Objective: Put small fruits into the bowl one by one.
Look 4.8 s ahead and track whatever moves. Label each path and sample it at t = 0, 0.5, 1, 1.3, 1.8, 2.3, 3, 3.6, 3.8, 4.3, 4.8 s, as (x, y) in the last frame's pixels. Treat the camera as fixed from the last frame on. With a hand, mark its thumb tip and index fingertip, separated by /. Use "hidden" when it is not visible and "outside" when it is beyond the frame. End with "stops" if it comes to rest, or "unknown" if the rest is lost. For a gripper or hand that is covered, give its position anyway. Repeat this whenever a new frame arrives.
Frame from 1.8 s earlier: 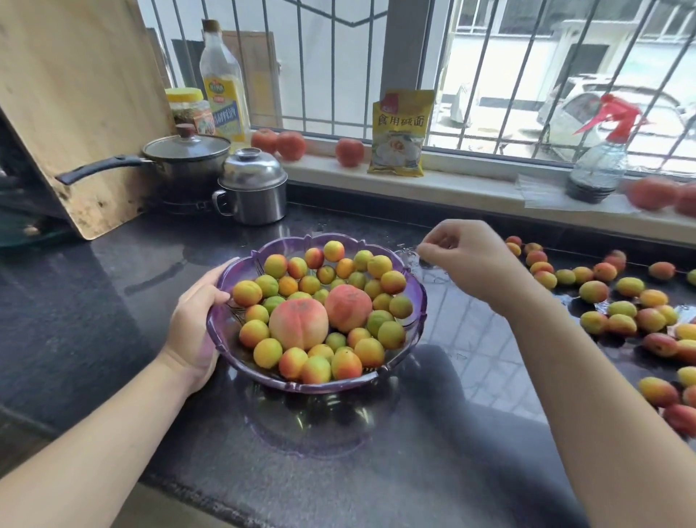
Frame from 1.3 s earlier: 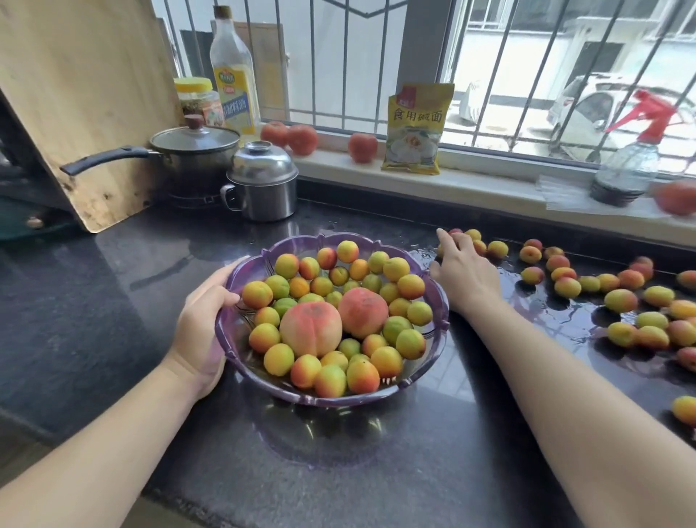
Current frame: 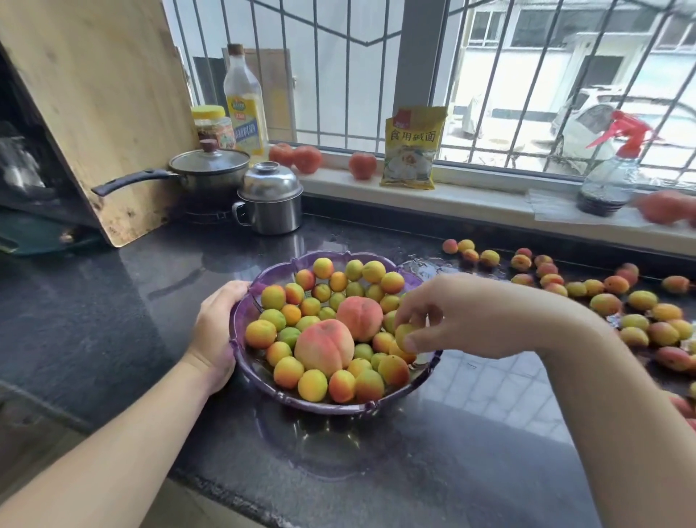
purple plastic bowl: (335, 333) (335, 334) (333, 334) (338, 335) (341, 339) (341, 331) (339, 342) (343, 340) stops
oval yellow apricot: (408, 336) (414, 353) (413, 353) (427, 317) stops
yellow apricot with red blush: (450, 247) (450, 247) (450, 247) (447, 249) (440, 253) (432, 257) (429, 344) (432, 350) (438, 346) stops
left hand: (250, 279)/(267, 293) (246, 289)/(267, 291) (246, 289)/(266, 291) (244, 290)/(266, 291) (246, 292)/(268, 292) (246, 293)/(271, 279) (242, 330)/(247, 309) (251, 332)/(263, 302) (250, 337)/(275, 318) (249, 335)/(275, 311) (252, 333)/(274, 308)
right hand: (397, 340)/(394, 331) (403, 350)/(405, 342) (400, 349)/(403, 345) (430, 248)/(426, 255) (447, 253)/(443, 247) (426, 256)/(423, 245) (441, 342)/(415, 337) (429, 334)/(423, 330) (469, 267)/(467, 274) (469, 250)/(486, 250) (448, 254)/(460, 248)

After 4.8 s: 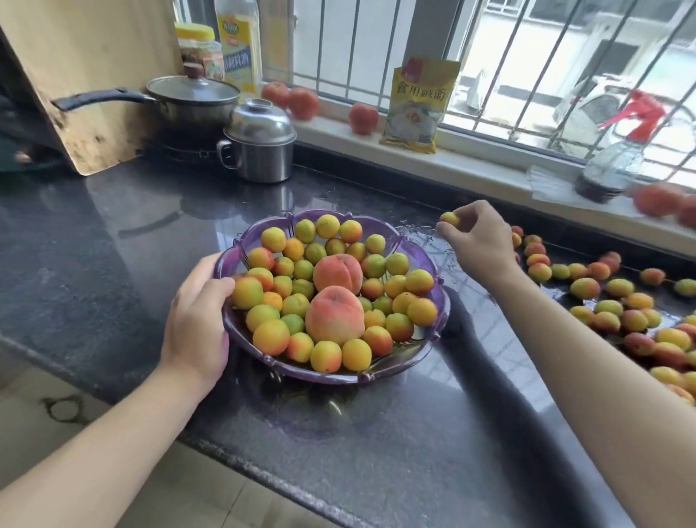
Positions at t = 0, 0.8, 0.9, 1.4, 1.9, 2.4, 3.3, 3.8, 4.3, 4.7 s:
purple plastic bowl: (332, 297) (326, 298) (327, 297) (325, 297) (333, 295) (335, 298) (341, 299) (349, 304) stops
red and green apricot: hidden (411, 325) (399, 334) (397, 350) (449, 312) stops
round yellow apricot: (449, 220) (449, 220) (449, 220) (449, 220) (449, 220) (455, 217) (442, 251) (434, 336) (445, 336) (454, 336)
left hand: (230, 278)/(257, 255) (229, 284)/(251, 268) (229, 285)/(251, 270) (229, 285)/(252, 269) (228, 268)/(252, 253) (229, 273)/(255, 253) (221, 270)/(234, 282) (233, 276)/(246, 283) stops
right hand: (442, 222)/(456, 216) (411, 323)/(389, 308) (416, 327)/(408, 316) (413, 322)/(408, 328) (494, 237)/(481, 235) (459, 226)/(458, 206) (431, 252)/(403, 237) (435, 310)/(426, 324) (413, 317)/(427, 317) (469, 250)/(476, 265)

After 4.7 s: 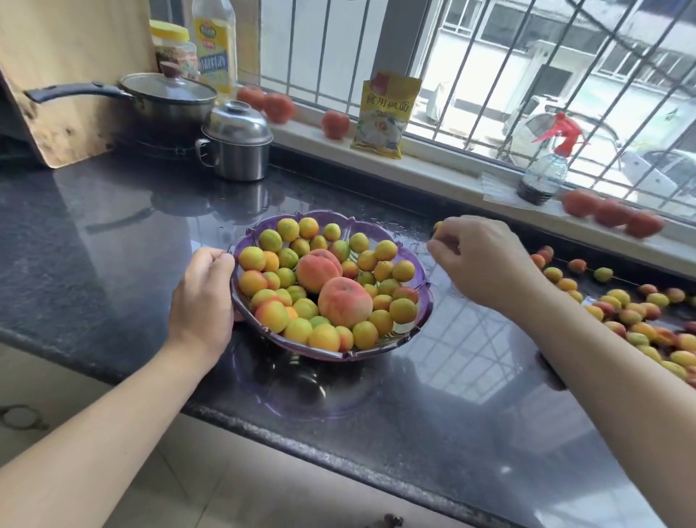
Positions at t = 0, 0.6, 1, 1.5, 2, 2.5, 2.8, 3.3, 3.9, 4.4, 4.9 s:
golden yellow apricot: (439, 228) (438, 230) (438, 232) (437, 234) (415, 309) (414, 312) (402, 259) stops
red and yellow apricot: (466, 250) (466, 250) (466, 250) (466, 250) (466, 250) (466, 250) (466, 250) (465, 249) (449, 251) (401, 330) (402, 341)
left hand: (224, 258)/(237, 266) (221, 270)/(246, 242) (231, 262)/(245, 266) (227, 264)/(249, 249) (229, 259)/(244, 270) (238, 257)/(249, 270) (235, 261)/(249, 273) (226, 265)/(247, 270) (232, 261)/(242, 280) stops
right hand: (432, 237)/(437, 250) (443, 244)/(438, 224) (442, 242)/(435, 229) (429, 236)/(425, 223) (403, 310)/(410, 296) (409, 293)/(412, 285) (482, 275)/(470, 268) (463, 263)/(461, 248) (437, 265)/(434, 242) (398, 331)/(394, 316) (390, 323)/(393, 313)

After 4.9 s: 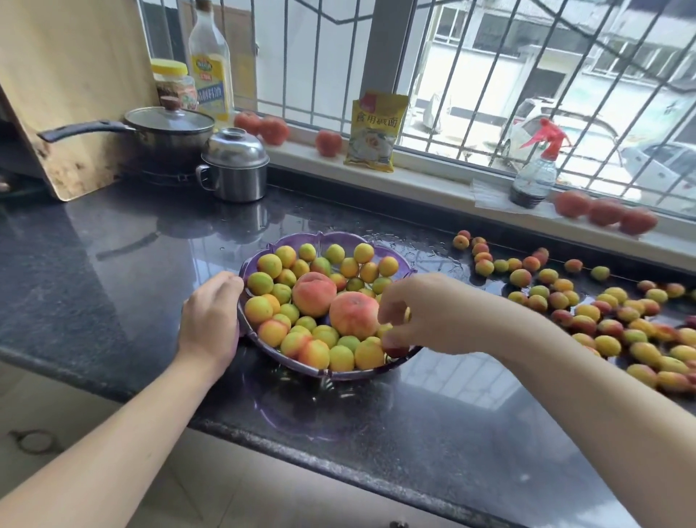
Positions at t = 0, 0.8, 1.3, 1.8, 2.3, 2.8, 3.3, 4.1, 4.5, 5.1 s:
purple plastic bowl: (331, 307) (369, 309) (361, 306) (368, 322) (370, 320) (372, 322) (374, 322) (411, 316) stops
red and yellow apricot: (397, 348) (447, 284) stops
red-cheeked apricot: hidden hidden (579, 355) (538, 338) (494, 300) (458, 307) (454, 313) (478, 296) stops
green apricot: hidden (648, 393) (648, 393) (648, 393) (648, 393) (648, 393) (648, 393) (648, 393) (631, 386) (509, 306)
left hand: (231, 279)/(241, 302) (270, 315)/(269, 315) (283, 268)/(305, 263) (281, 274)/(291, 264) (283, 277)/(296, 263) (282, 276)/(297, 262) (284, 277)/(297, 262) (326, 288)/(337, 263) (337, 290)/(357, 280) (335, 295)/(357, 282)
right hand: (381, 331)/(385, 321) (554, 355)/(555, 338) (576, 370)/(584, 362) (532, 330)/(542, 320) (486, 301)/(484, 282) (456, 306)/(434, 290) (449, 309)/(439, 303) (563, 370)/(552, 356) (614, 378)/(620, 375) (498, 296)/(484, 280)

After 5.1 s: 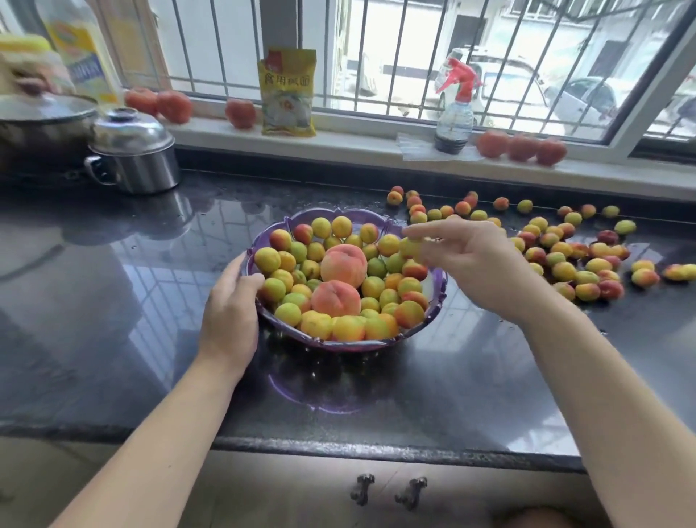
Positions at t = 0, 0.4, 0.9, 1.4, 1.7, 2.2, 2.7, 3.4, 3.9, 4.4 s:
green apricot: (411, 247) (362, 282) stops
yellow-orange apricot: (487, 287) (487, 287) (487, 287) (487, 287) (491, 286) (487, 271) (374, 263) stops
orange-yellow apricot: (511, 281) (511, 281) (511, 281) (511, 281) (511, 281) (511, 281) hidden hidden (506, 277) (496, 259)
right hand: (418, 242)/(404, 228) (373, 282)/(354, 271) (367, 285)/(353, 274) (523, 273)/(513, 268) (483, 279)/(487, 265) (483, 271)/(492, 254) (377, 262)/(370, 249) (445, 226)/(437, 222) (496, 270)/(510, 267) (494, 257)/(499, 243)

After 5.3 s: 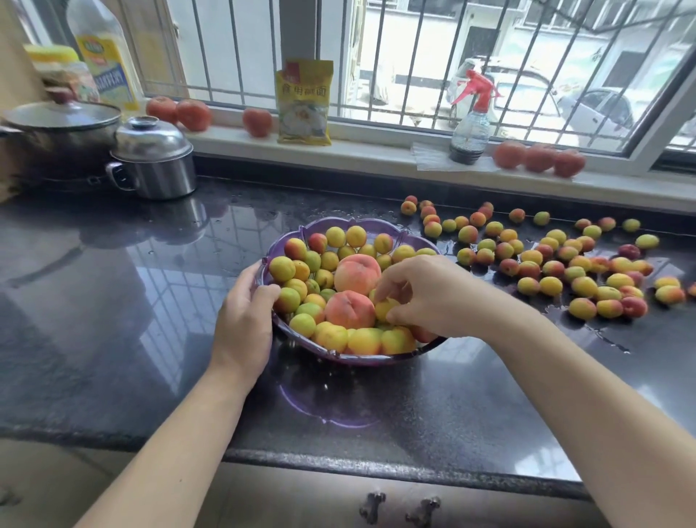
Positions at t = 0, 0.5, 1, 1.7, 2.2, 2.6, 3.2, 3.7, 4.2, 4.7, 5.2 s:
purple plastic bowl: (357, 291) (360, 291) (340, 286) (343, 286) (346, 286) (340, 286) (341, 285) (345, 287) stops
orange-yellow apricot: (387, 310) (373, 302) stops
greenish-yellow apricot: (433, 230) (433, 230) (431, 228) (428, 226) (348, 213) (305, 273) (308, 277) stops
small orange-red apricot: (408, 208) (408, 208) (408, 208) (408, 208) (408, 208) (408, 208) (408, 208) (408, 208) (404, 189) (398, 164) (309, 242)
left hand: (273, 286)/(289, 266) (273, 286)/(294, 267) (249, 284)/(240, 252) (253, 286)/(250, 252) (255, 285)/(250, 254) (253, 282)/(252, 251) stops
right hand: (385, 311)/(372, 302) (399, 283)/(393, 274) (426, 245)/(423, 228) (432, 231)/(431, 222) (345, 217)/(338, 200) (296, 269)/(294, 261) (300, 273)/(294, 269) (439, 222)/(428, 218) (414, 218)/(409, 205) (394, 173)/(391, 149) (315, 241)/(289, 233)

